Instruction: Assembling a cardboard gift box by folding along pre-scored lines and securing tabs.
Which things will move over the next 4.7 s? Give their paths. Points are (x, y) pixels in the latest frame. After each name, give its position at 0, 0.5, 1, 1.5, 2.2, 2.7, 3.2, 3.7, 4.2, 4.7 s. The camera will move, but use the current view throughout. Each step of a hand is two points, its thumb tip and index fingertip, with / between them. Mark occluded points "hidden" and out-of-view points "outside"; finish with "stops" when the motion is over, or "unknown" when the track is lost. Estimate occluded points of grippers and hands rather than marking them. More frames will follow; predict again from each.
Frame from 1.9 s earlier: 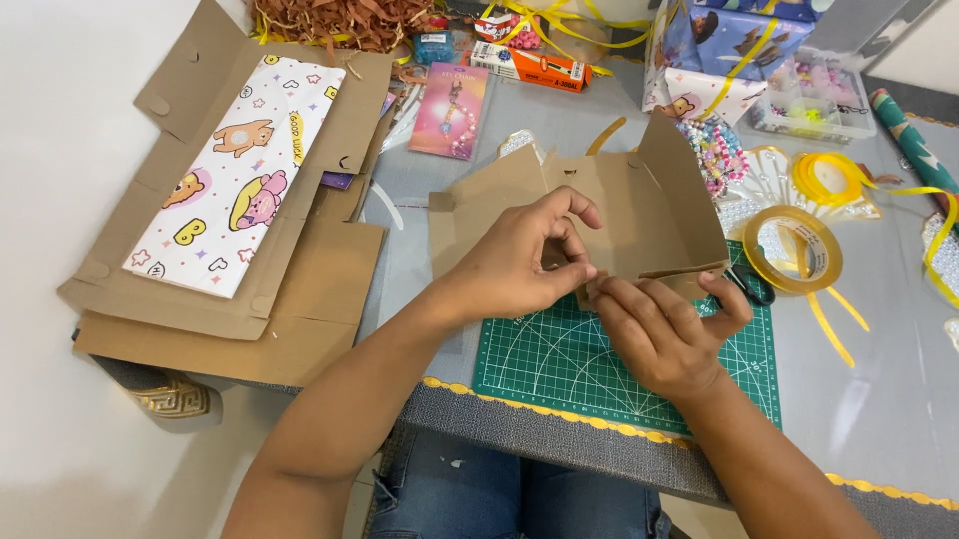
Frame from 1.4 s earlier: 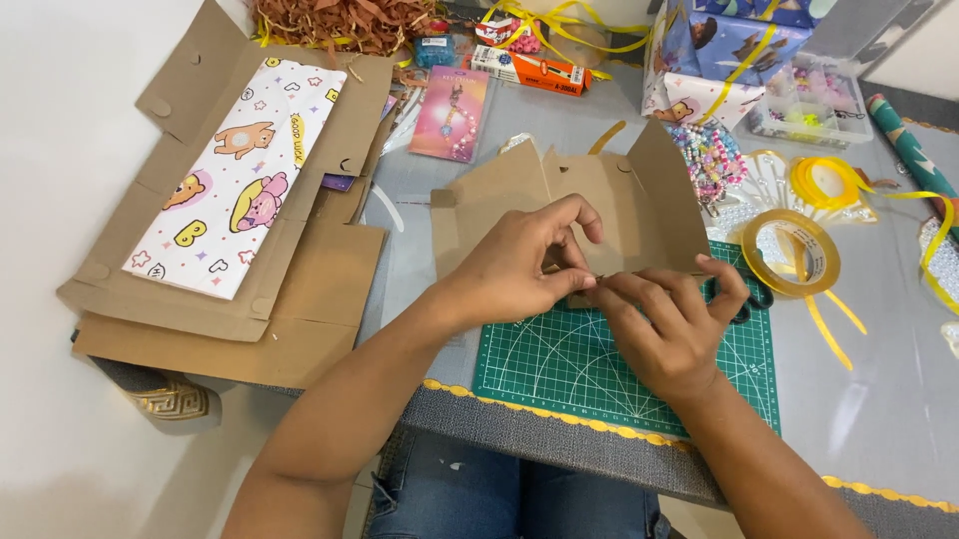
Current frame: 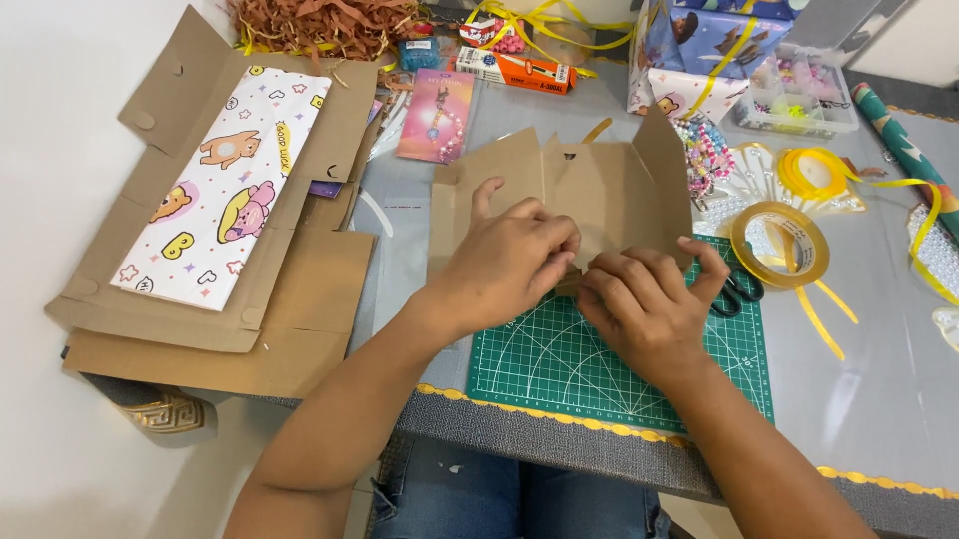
small brown cardboard gift box: (584, 210) (587, 210) (560, 223) (561, 238) (587, 204) (574, 200) (577, 195) (580, 190) (587, 191) (577, 186)
left hand: (567, 257)/(568, 260) (568, 272)/(569, 261) (496, 278)/(498, 264) (496, 178)/(515, 176) (514, 277)/(525, 275) (524, 250)/(513, 252) (531, 231)/(553, 209) (520, 232)/(537, 217) (606, 226)/(603, 209) (583, 226)/(585, 224)
right hand: (579, 270)/(587, 273) (583, 267)/(599, 274) (727, 206)/(718, 188) (724, 215)/(615, 250) (618, 266)/(642, 278) (585, 316)/(621, 282) (564, 313)/(582, 262) (614, 309)/(587, 266) (590, 298)/(588, 276) (572, 301)/(570, 292)

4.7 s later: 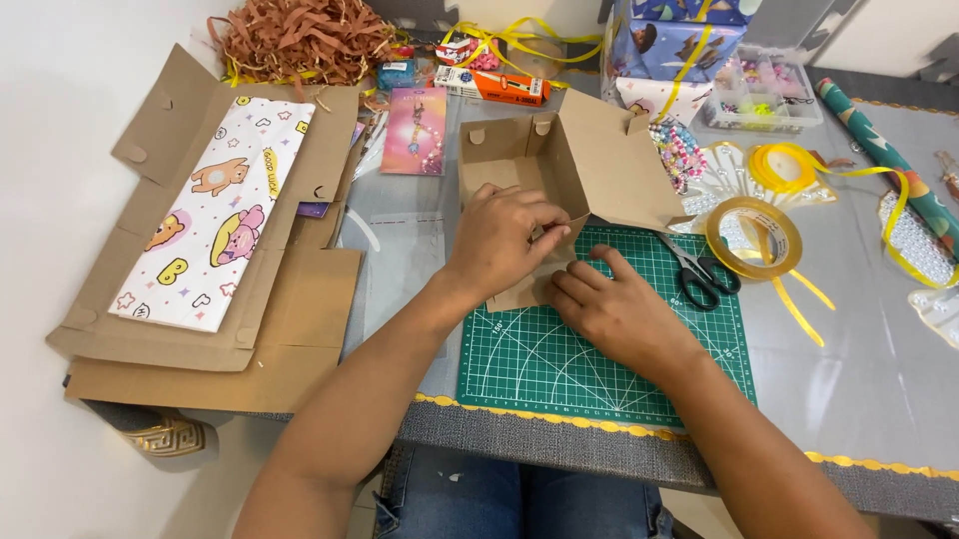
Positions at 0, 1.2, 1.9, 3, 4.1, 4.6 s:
left hand: (562, 230)/(564, 228) (513, 251)/(519, 247) (564, 249)/(566, 248) (569, 256)/(576, 259) (568, 262)/(572, 264) (573, 278)/(574, 272)
right hand: (557, 303)/(555, 295) (587, 253)/(589, 255) (588, 258)/(575, 256) (582, 259)/(589, 271) (589, 258)/(588, 264) (597, 251)/(597, 250)

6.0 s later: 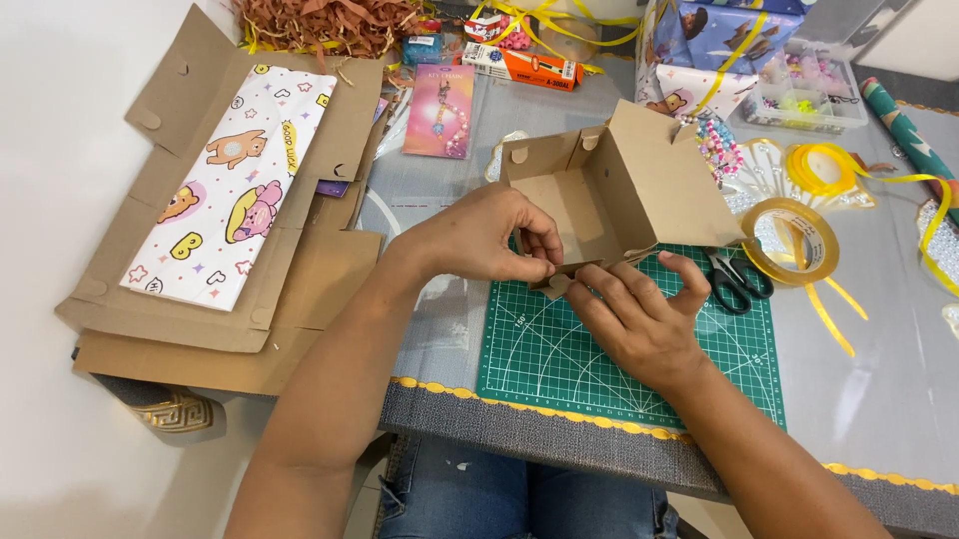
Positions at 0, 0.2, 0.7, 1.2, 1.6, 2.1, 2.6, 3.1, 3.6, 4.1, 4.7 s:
small brown cardboard gift box: (607, 198) (606, 196) (612, 206) (630, 222) stops
left hand: (547, 276)/(557, 274) (550, 273)/(558, 274) (566, 278)/(576, 268) (571, 291)/(589, 259) (565, 288)/(582, 250) (567, 286)/(581, 254) (567, 291)/(587, 258) (580, 287)/(594, 265) (567, 273)/(577, 267) (567, 276)/(583, 251) (568, 272)/(582, 268)
right hand: (579, 264)/(569, 269) (579, 272)/(570, 281) (578, 280)/(582, 297) (580, 290)/(586, 312) (568, 298)/(569, 305) (575, 301)/(583, 321) (572, 295)/(584, 320) (578, 295)/(589, 318) (582, 294)/(586, 309) (579, 300)/(580, 312) (579, 297)/(574, 307)

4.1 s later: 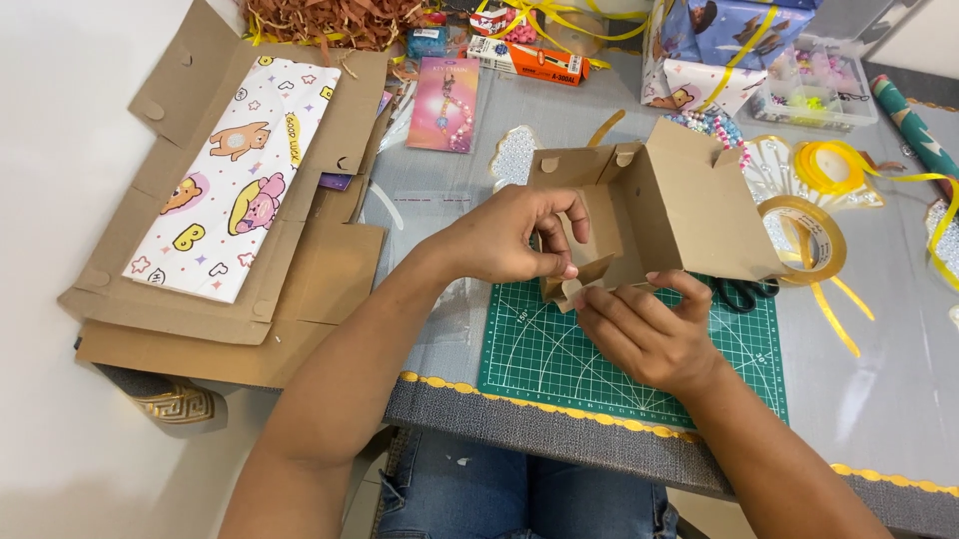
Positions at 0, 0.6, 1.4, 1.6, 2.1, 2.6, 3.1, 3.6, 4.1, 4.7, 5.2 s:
small brown cardboard gift box: (641, 214) (641, 215) (641, 214) (648, 214) (647, 214) (649, 224) (650, 229) (639, 219) (622, 237) (597, 273) (586, 229)
left hand: (570, 271)/(586, 246) (571, 266)/(585, 263) (578, 268)/(593, 267) (581, 244)/(578, 250) (567, 296)/(554, 287) (570, 302)/(557, 289) (556, 291)/(534, 283) (561, 251)/(541, 258) (632, 380)/(618, 370) (528, 159)/(517, 207) (481, 118)/(522, 97)
right hand: (582, 295)/(583, 308) (582, 292)/(577, 302) (581, 278)/(578, 290) (594, 264)/(586, 269) (585, 267)/(587, 265) (589, 272)/(596, 267) (577, 282)/(573, 279) (592, 321)/(634, 335) (671, 242)/(697, 289) (683, 242)/(685, 263) (676, 187)/(685, 220)

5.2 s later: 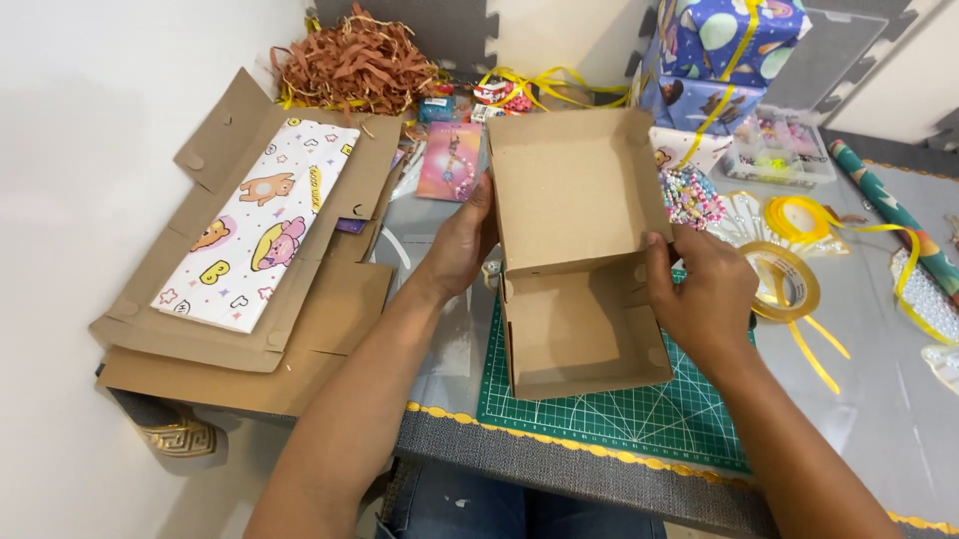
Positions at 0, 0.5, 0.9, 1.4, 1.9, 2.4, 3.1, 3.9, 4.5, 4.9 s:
small brown cardboard gift box: (580, 273) (589, 280) (600, 285) (602, 288) (580, 269) (571, 269) (580, 263) (585, 279) (593, 284) (588, 286)
left hand: (487, 176)/(522, 159) (526, 204)/(558, 184) (555, 242)/(593, 211) (539, 218)/(507, 254) (511, 200)/(522, 223) (482, 185)/(494, 183) (527, 225)/(506, 249) (521, 194)/(528, 206) (507, 200)/(520, 206) (457, 163)/(494, 127)
right hand: (658, 236)/(668, 265) (641, 182)/(707, 103) (642, 181)/(662, 200) (629, 220)/(657, 153) (659, 187)/(653, 184) (616, 224)/(611, 201) (627, 242)/(631, 254) (648, 185)/(649, 195) (654, 186)/(654, 188) (728, 185)/(661, 128)

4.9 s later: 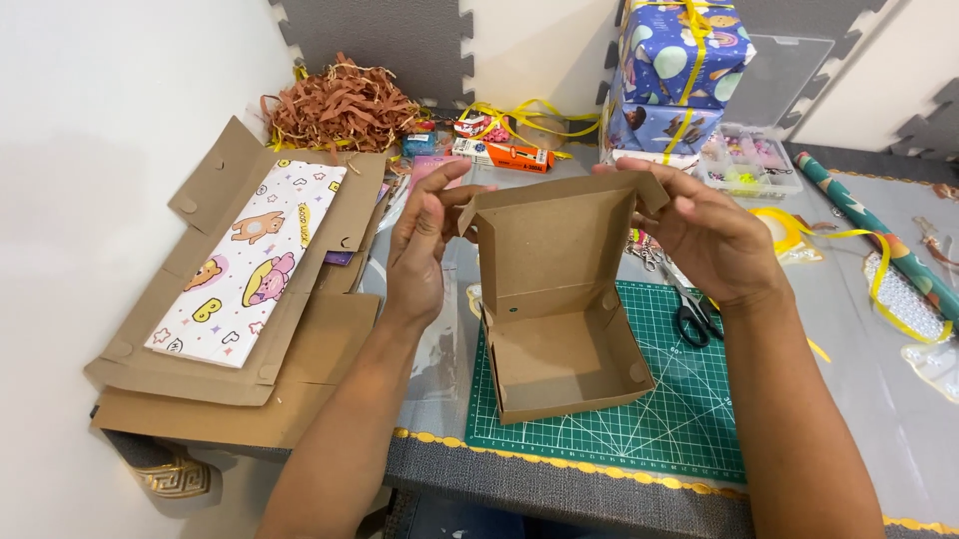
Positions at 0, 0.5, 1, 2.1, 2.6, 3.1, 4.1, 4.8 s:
small brown cardboard gift box: (560, 307) (561, 307) (545, 313) (543, 319) (546, 325) (541, 336) (550, 316) (561, 326)
left hand: (428, 197)/(462, 162) (491, 222)/(499, 213) (489, 211)/(500, 199) (468, 228)/(510, 225) (514, 237)/(470, 171) (543, 265)/(549, 265) (515, 241)/(513, 234) (519, 256)/(523, 250)
right hand: (682, 205)/(619, 155) (631, 197)/(622, 194) (629, 203)/(619, 182) (609, 216)/(583, 215) (587, 236)/(596, 194) (546, 256)/(556, 260) (618, 232)/(611, 231) (566, 238)/(563, 254)

